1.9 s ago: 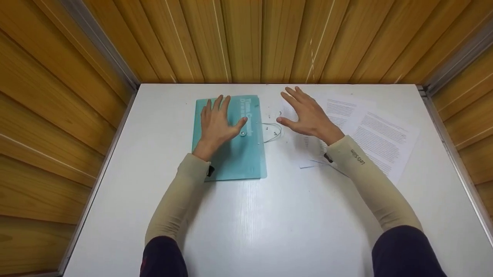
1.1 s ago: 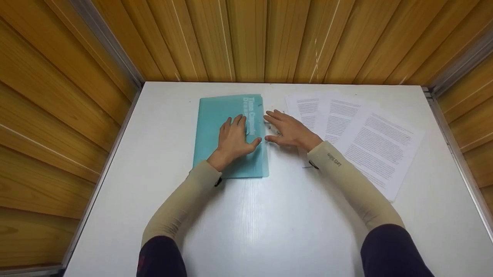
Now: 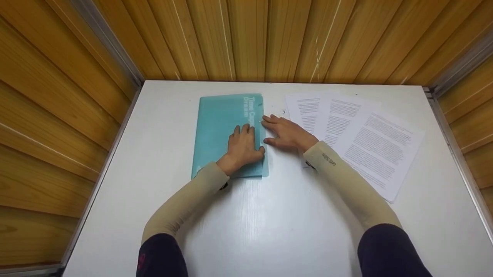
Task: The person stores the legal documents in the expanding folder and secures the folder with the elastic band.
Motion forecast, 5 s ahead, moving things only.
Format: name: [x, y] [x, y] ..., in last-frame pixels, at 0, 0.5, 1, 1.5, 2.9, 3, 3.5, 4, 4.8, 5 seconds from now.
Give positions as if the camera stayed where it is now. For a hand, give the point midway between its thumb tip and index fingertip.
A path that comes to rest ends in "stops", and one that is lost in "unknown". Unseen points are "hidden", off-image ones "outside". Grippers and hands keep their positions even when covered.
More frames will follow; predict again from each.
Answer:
left hand: [262, 140] [260, 140] [254, 141] [253, 141] [228, 125] [227, 125] [219, 121] [216, 121] [225, 126] [225, 125]

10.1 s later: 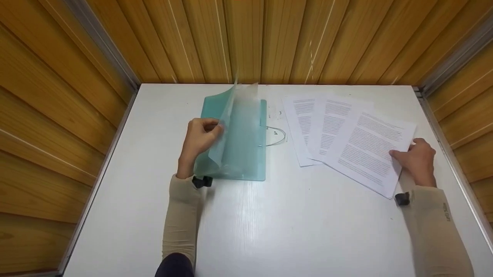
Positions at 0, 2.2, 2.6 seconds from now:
stack of printed white documents: [373, 148] [362, 133] hidden
right hand: [408, 150] [399, 134] unknown

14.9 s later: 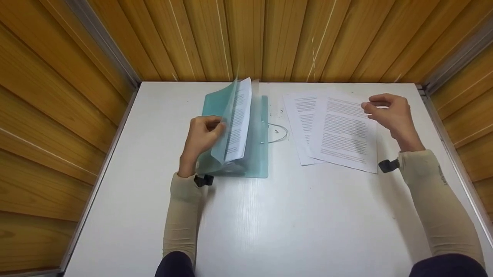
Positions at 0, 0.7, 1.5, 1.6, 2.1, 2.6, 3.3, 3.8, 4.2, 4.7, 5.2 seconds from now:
stack of printed white documents: [344, 132] [344, 132] [343, 132] [343, 132] [344, 131] [345, 131] [345, 130] [347, 128] [346, 125] [346, 121] [343, 121]
right hand: [370, 104] [385, 117] [378, 133] [378, 134] [377, 134] [377, 133] [382, 133] [382, 131] [382, 129] [382, 127] [378, 127]

